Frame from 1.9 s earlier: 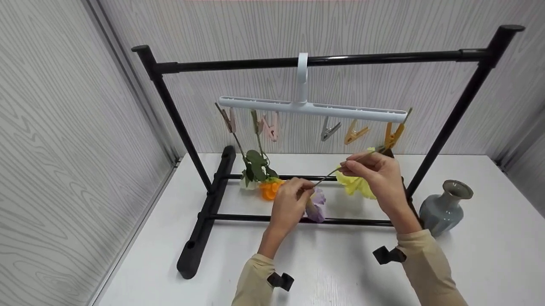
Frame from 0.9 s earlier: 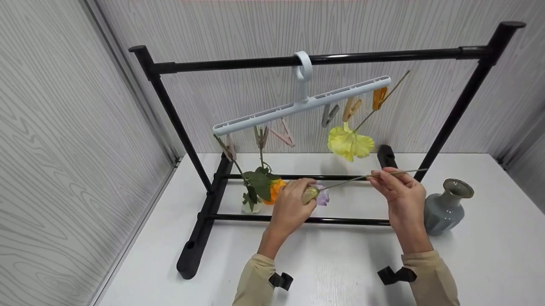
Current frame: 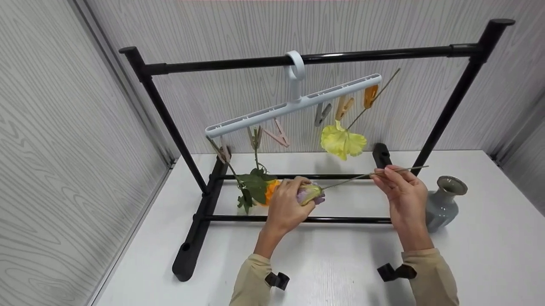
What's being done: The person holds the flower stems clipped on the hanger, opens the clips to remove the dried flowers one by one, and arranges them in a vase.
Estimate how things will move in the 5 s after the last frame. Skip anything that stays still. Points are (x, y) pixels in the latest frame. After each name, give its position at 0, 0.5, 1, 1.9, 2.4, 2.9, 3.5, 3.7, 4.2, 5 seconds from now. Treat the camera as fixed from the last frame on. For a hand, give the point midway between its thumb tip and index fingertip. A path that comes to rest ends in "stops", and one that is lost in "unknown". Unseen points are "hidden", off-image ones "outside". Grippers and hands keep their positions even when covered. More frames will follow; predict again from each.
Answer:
purple iris flower: (311, 194) (313, 191) (316, 197) (317, 204) (317, 203) (315, 194) (322, 184) (329, 176) (348, 172) (431, 147)
left hand: (308, 188) (312, 184) (315, 189) (319, 192) (319, 190) (316, 184) (316, 178) (308, 174) (275, 165) (269, 163)
right hand: (382, 164) (383, 159) (383, 159) (385, 163) (354, 172) (348, 174) (364, 168) (371, 165) (384, 161) (431, 154)

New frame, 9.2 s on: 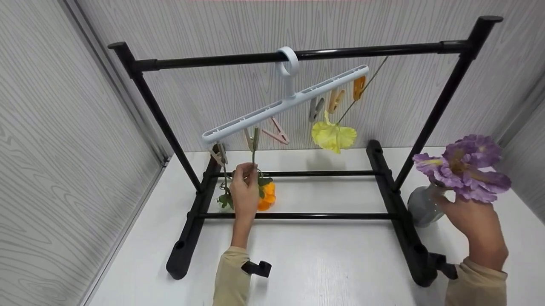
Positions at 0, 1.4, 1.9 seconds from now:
purple iris flower: (465, 168) (437, 168) (437, 168)
right hand: (432, 181) (304, 151) (263, 140)

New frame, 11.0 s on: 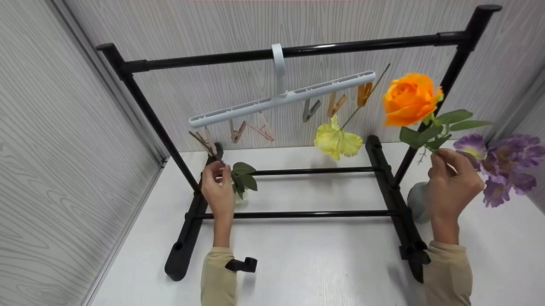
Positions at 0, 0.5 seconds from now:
orange rose with leaves: (416, 106) (450, 93)

